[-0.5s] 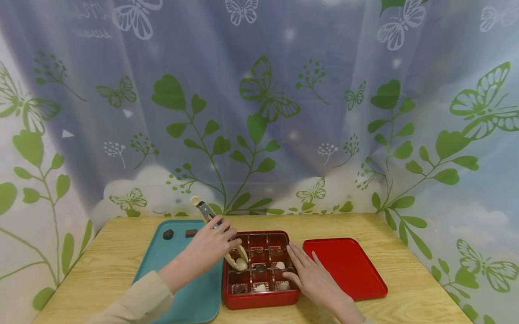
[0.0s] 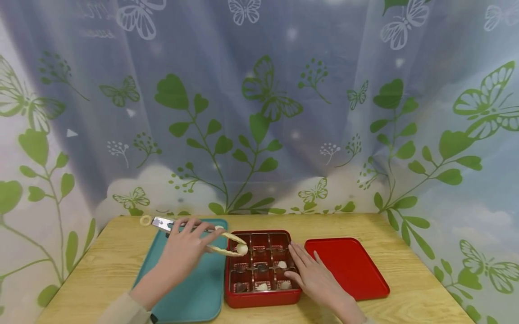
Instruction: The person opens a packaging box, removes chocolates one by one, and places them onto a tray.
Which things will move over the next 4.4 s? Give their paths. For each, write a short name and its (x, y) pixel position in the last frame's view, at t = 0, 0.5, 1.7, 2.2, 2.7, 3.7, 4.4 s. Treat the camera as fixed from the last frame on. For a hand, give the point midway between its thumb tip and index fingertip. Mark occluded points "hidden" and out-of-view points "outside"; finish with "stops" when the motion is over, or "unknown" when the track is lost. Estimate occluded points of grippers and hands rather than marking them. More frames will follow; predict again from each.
yellow-tipped metal tongs: (195, 235) (158, 239) (121, 239) (123, 250) (165, 243) (235, 233) (247, 235)
round white chocolate: (242, 248) (213, 244) (164, 251) stops
left hand: (222, 236) (192, 237) (150, 237) (163, 242) (198, 238) (251, 239) (254, 245)

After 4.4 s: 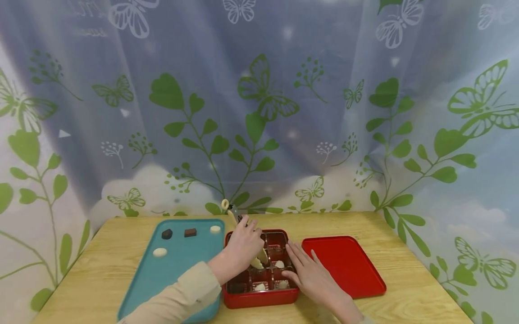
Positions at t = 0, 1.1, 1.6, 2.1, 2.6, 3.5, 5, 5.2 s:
yellow-tipped metal tongs: (244, 235) (242, 231) (251, 232) (226, 230) (168, 235) (143, 243) (132, 257) (133, 256)
oval dark chocolate: (259, 267) (259, 267) (260, 258) (261, 249) (216, 237) (184, 245) stops
left hand: (251, 245) (253, 236) (256, 242) (245, 232) (197, 230) (172, 236) (167, 250) (168, 248)

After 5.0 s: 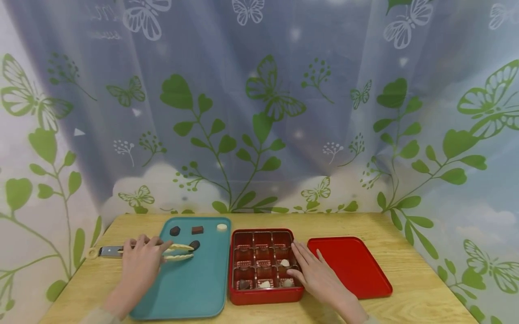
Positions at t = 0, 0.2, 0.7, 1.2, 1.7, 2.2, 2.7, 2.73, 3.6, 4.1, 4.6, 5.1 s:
yellow-tipped metal tongs: (142, 252) (143, 251) (172, 241) (232, 225) (266, 224) (284, 227) (264, 223) (262, 223) (208, 220) (174, 221) (184, 223) (175, 226)
domed white chocolate: (285, 263) (285, 263) (285, 263) (285, 263) (285, 263) (285, 263) (288, 257) (289, 257) (255, 238) (220, 237) (220, 241) (219, 241)
left hand: (175, 246) (176, 245) (204, 234) (254, 225) (278, 230) (288, 237) (276, 228) (275, 227) (232, 224) (201, 224) (203, 223) (201, 227)

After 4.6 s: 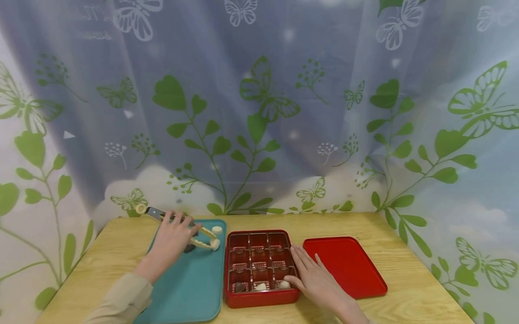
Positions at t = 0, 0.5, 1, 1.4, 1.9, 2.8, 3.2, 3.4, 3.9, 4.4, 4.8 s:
yellow-tipped metal tongs: (178, 226) (169, 230) (158, 246) (181, 249) (209, 245) (238, 249) (230, 249) (232, 249) (227, 249) (222, 249) (211, 245)
left hand: (198, 226) (195, 229) (192, 243) (210, 250) (229, 252) (240, 261) (241, 261) (240, 261) (240, 260) (236, 259) (229, 252)

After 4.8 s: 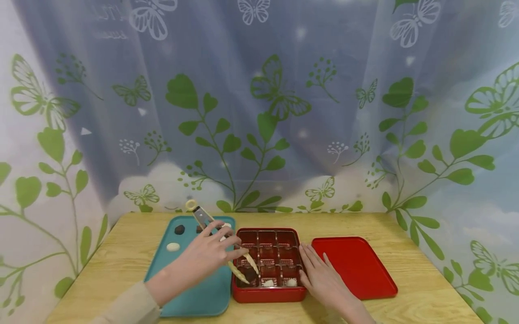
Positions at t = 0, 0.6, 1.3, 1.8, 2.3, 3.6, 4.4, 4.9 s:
yellow-tipped metal tongs: (221, 241) (186, 248) (113, 260) (112, 265) (132, 260) (247, 240) (263, 241) (271, 244)
heart-shaped brown chocolate: (251, 275) (236, 263) (174, 262) (166, 270) stops
left hand: (238, 248) (212, 249) (154, 256) (151, 261) (170, 253) (263, 247) (271, 251) (274, 256)

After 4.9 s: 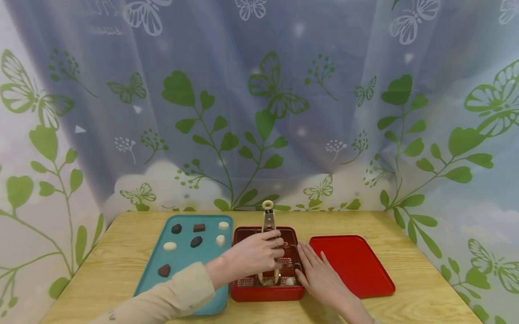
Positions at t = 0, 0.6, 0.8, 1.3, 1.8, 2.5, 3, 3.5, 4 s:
yellow-tipped metal tongs: (268, 243) (245, 233) (236, 233) (180, 234) (148, 244) (148, 248) (188, 241) (250, 232) (278, 237)
square white chocolate: (268, 282) (273, 272) (271, 268) (230, 254) (194, 262) (194, 267) stops
left hand: (272, 255) (258, 242) (251, 239) (207, 237) (178, 246) (181, 247) (217, 241) (266, 239) (288, 247)

